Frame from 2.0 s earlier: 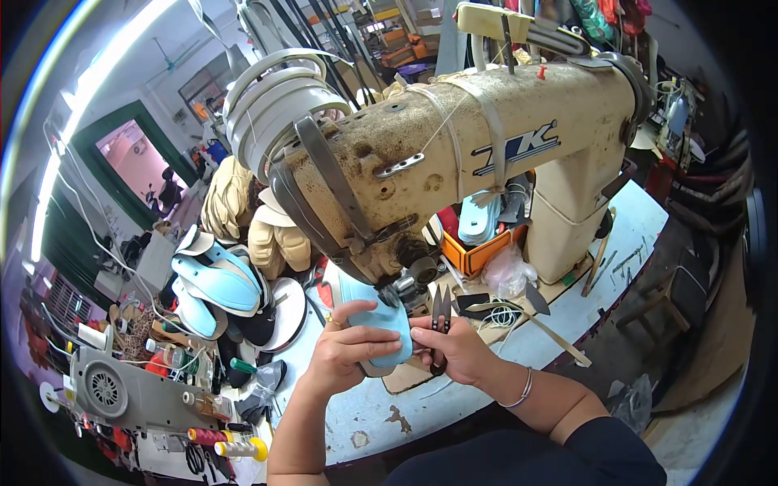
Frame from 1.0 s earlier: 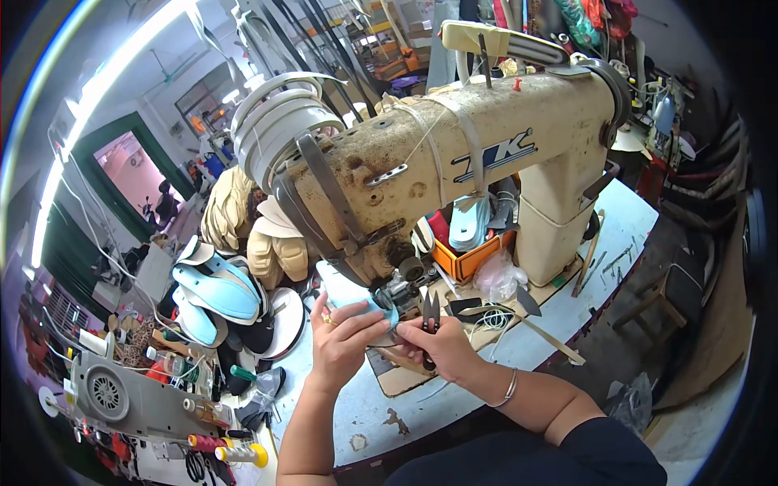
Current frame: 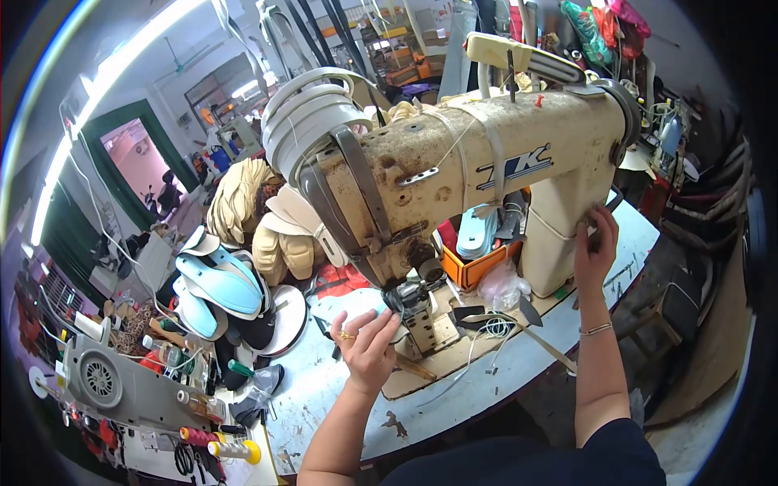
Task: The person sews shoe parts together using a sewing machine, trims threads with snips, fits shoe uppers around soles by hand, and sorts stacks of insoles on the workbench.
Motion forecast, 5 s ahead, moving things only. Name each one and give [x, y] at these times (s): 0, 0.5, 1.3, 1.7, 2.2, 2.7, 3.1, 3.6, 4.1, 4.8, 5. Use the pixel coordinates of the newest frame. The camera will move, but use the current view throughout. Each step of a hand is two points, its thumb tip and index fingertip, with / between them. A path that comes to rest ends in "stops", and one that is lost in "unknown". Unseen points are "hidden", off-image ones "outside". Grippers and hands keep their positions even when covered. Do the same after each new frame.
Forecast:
light blue insole with upper attached: [359, 313] [349, 296] [366, 296] stops
black thread snips: [593, 237] [481, 348] [469, 368] [469, 369] [468, 366] [487, 360] stops
stack of black shoe uppers: [255, 328] [255, 328] [255, 328] [255, 328] [255, 328] [255, 328] [255, 328] [242, 314] [252, 336] [355, 441] [373, 435]
sewn shoe with light blue sole: [225, 283] [225, 283] [225, 283] [225, 283] [225, 283] [225, 283] [225, 283] [225, 283] [216, 293] [244, 373] [244, 373]
left hand: [383, 334]/[395, 320] [348, 302]/[340, 285] [387, 332]/[350, 312] [389, 358]/[373, 341] [359, 344]/[379, 335] [277, 333]/[280, 328] [268, 326]/[240, 334] [263, 314]/[236, 322] [246, 321]/[251, 317] [386, 484]/[374, 454] [419, 478]/[403, 453]
right hand: [583, 225]/[592, 211] [480, 354]/[477, 345] [473, 373]/[461, 366] [473, 374]/[463, 367] [467, 374]/[468, 360] [476, 361]/[476, 350] unknown

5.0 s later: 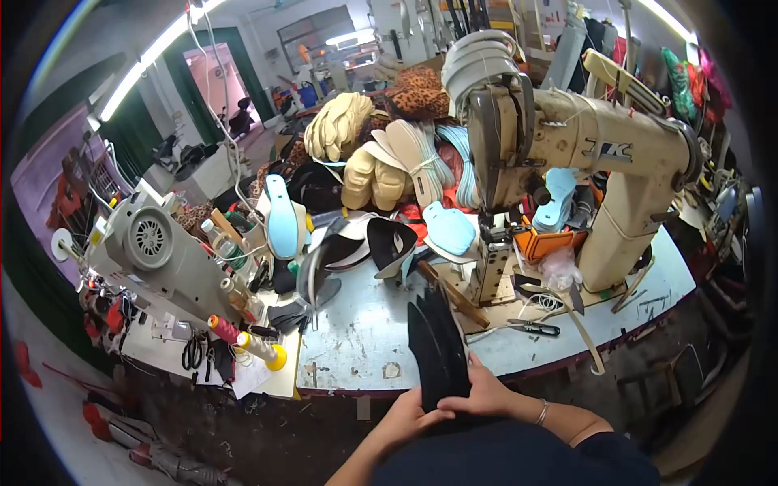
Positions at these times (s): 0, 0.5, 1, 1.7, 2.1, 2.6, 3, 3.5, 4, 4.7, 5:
stack of black shoe uppers: [438, 346] [393, 323] [393, 323] [393, 323] [393, 323] [388, 333] [395, 306] [390, 313] [368, 322] [353, 329] [363, 326]
smaller stack of black shoe uppers: hidden hidden hidden hidden hidden hidden hidden [418, 312] [417, 319] [433, 287] [433, 287]
sewn shoe with light blue sole: [326, 261] [354, 249] [270, 165] [291, 175] [302, 180] stops
sewn shoe with light blue sole: [389, 245] [389, 245] [389, 245] [306, 139] [305, 148] stops
left hand: [452, 413]/[443, 385] [352, 289]/[334, 257] [287, 155]/[251, 163] [330, 170]/[321, 154] [359, 198]/[347, 175] [410, 381]/[397, 361] [395, 343]/[391, 321] [399, 356]/[398, 337] [393, 357]/[388, 340] [370, 358]/[371, 348] [352, 355]/[372, 344]
right hand: [443, 403]/[438, 371] [472, 393]/[478, 367] [464, 381]/[467, 367] [465, 380]/[470, 365] [466, 380]/[470, 364] [424, 387]/[422, 364] [421, 363]/[426, 330] [427, 373]/[436, 346] [433, 352]/[436, 343] [387, 375]/[388, 350] [395, 371]/[396, 352]

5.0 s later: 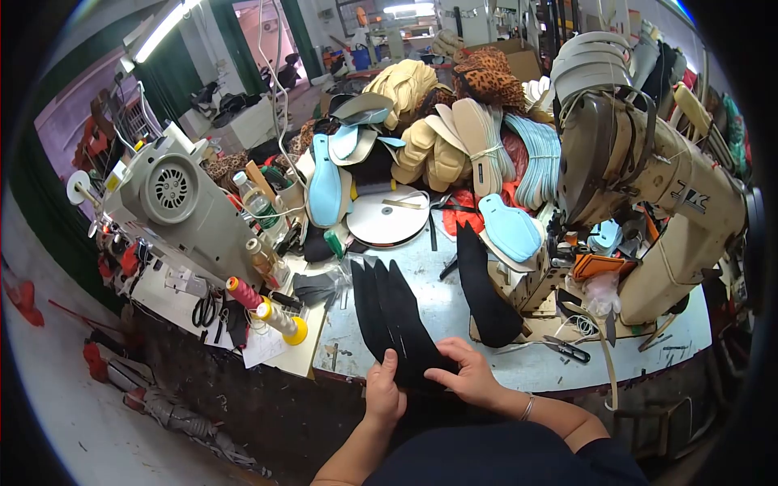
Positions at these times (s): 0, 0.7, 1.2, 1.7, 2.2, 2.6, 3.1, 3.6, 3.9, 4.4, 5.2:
stack of black shoe uppers: [404, 322] [574, 352] [561, 366] [465, 311] [463, 313] [467, 311] [473, 320] [471, 327] stops
smaller stack of black shoe uppers: [486, 292] [483, 293] [467, 289] [369, 312] [384, 322] [334, 295] stops
left hand: [385, 350]/[408, 341] [467, 289]/[474, 284] [491, 317]/[479, 293] [388, 334]/[393, 317] [412, 357]/[415, 343] [438, 340]/[419, 301] [489, 385]/[487, 355] [507, 381]/[510, 350] [506, 341]/[502, 325] [510, 338]/[506, 333] [314, 385]/[316, 386]
right hand: [428, 376]/[432, 354] [595, 415]/[592, 398] [590, 415]/[587, 400] [512, 332]/[520, 313] [424, 389]/[428, 353] [519, 342]/[529, 324] [511, 344]/[523, 320] [525, 332]/[521, 318] [521, 335]/[519, 318] [524, 334]/[522, 319] [517, 338]/[517, 321]

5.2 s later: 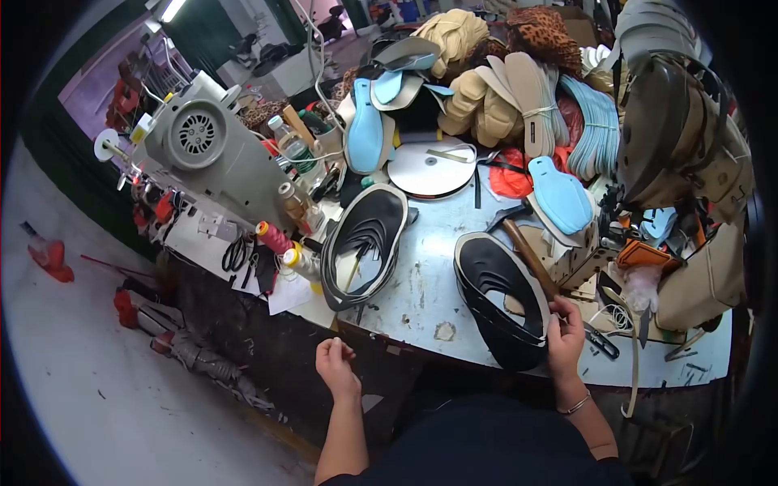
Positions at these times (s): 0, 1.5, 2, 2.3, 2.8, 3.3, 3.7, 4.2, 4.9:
stack of black shoe uppers: [502, 300] [477, 296] [484, 312] [497, 264] [512, 248] [512, 248] [512, 248] [512, 248] [529, 246]
smaller stack of black shoe uppers: [365, 245] [365, 245] [365, 245] [363, 244] [422, 276] [457, 335] [402, 302] [433, 282] [486, 288]
left hand: [335, 339]/[338, 340] [438, 300]/[430, 300] [444, 311]/[418, 278] [415, 299]/[401, 250] [403, 353]/[392, 336] [419, 399]/[450, 368] [379, 274]/[375, 250] [407, 332]/[349, 338] [479, 346]/[483, 336]
right hand: [552, 318]/[555, 299] [491, 326]/[499, 310] [534, 316]/[543, 308] [530, 284]/[533, 267] [496, 325]/[504, 273] [499, 328]/[507, 300] [455, 373]/[449, 357] [510, 280]/[501, 260] [513, 354]/[531, 317]

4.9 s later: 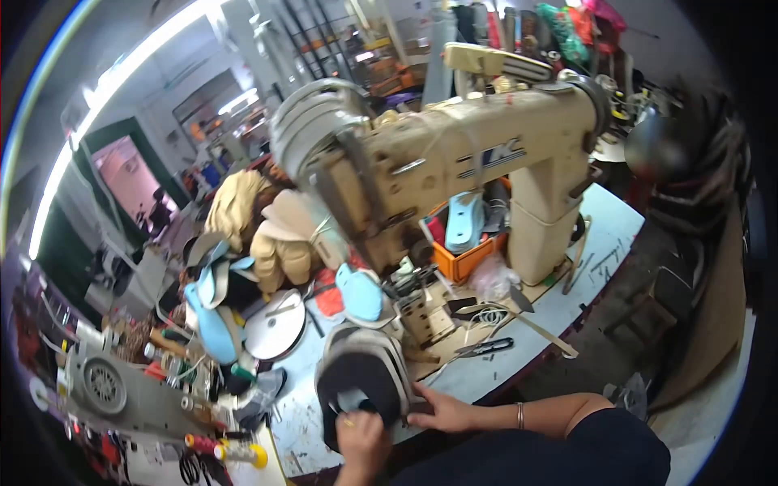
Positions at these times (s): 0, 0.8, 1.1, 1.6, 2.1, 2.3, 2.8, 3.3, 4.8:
stack of black shoe uppers: [355, 346] [430, 336] [474, 252] hidden hidden hidden [465, 232] stops
smaller stack of black shoe uppers: [362, 389] [485, 365] [494, 265] hidden hidden hidden hidden hidden hidden
tied bundle of light blue insoles: [306, 227] [306, 227] [306, 227] [308, 222] [297, 233] [270, 261] [309, 420] [302, 416] [305, 415]
left hand: [385, 431]/[380, 423] [494, 425]/[508, 408] [368, 358]/[361, 342] [340, 228]/[314, 245] [307, 247]/[307, 242] [283, 293]/[290, 275] [315, 457]/[276, 444] [351, 427]/[326, 411] [326, 433]/[312, 416]
right hand: [406, 420]/[407, 384] [502, 379]/[502, 337] [520, 252]/[516, 241] [502, 205]/[500, 198] [484, 282]/[498, 254] [423, 362]/[418, 352] [350, 424]/[350, 400] [349, 379]/[325, 361] [347, 380]/[332, 366]

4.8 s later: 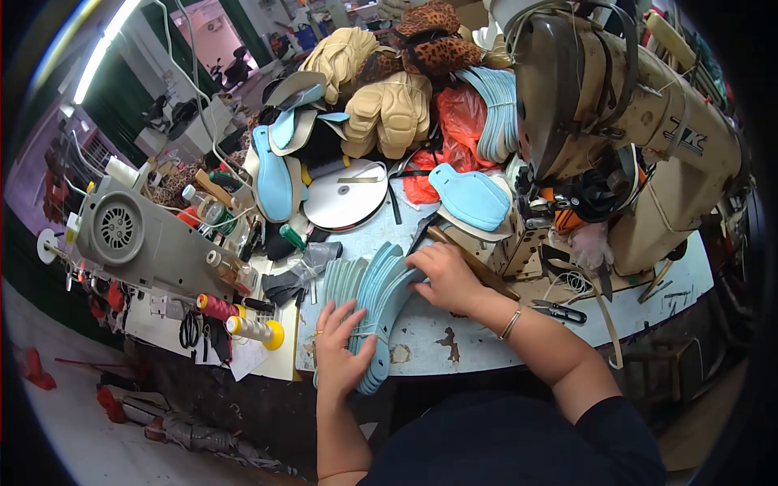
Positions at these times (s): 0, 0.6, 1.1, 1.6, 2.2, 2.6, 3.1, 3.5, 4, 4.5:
tied bundle of light blue insoles: [366, 316] [363, 317] [353, 323] [364, 325] [374, 327] [383, 324] [389, 324] [388, 322] [392, 322] [387, 335]
small bunch of light blue insoles: [399, 292] [422, 327] [473, 320] [560, 290] [571, 280] stops
small bunch of light blue insoles: hidden hidden hidden hidden hidden hidden [390, 278] [389, 278] [386, 277] [382, 237]
left hand: [371, 339]/[364, 314] [381, 329]/[366, 315] [376, 337]/[365, 320] [358, 307]/[351, 288] [362, 299]/[358, 286] [369, 298]/[362, 287] [376, 298]/[367, 288] [374, 295]/[368, 288] [370, 288]/[365, 288] [368, 233]/[363, 236]
right hand: [417, 285]/[410, 264] [466, 324]/[453, 316] [522, 310]/[513, 298] [596, 291]/[605, 256] [395, 324]/[377, 290] [400, 328]/[382, 295] [407, 322]/[393, 298] [406, 322]/[395, 298] [402, 317]/[389, 300] [386, 328]/[378, 326]

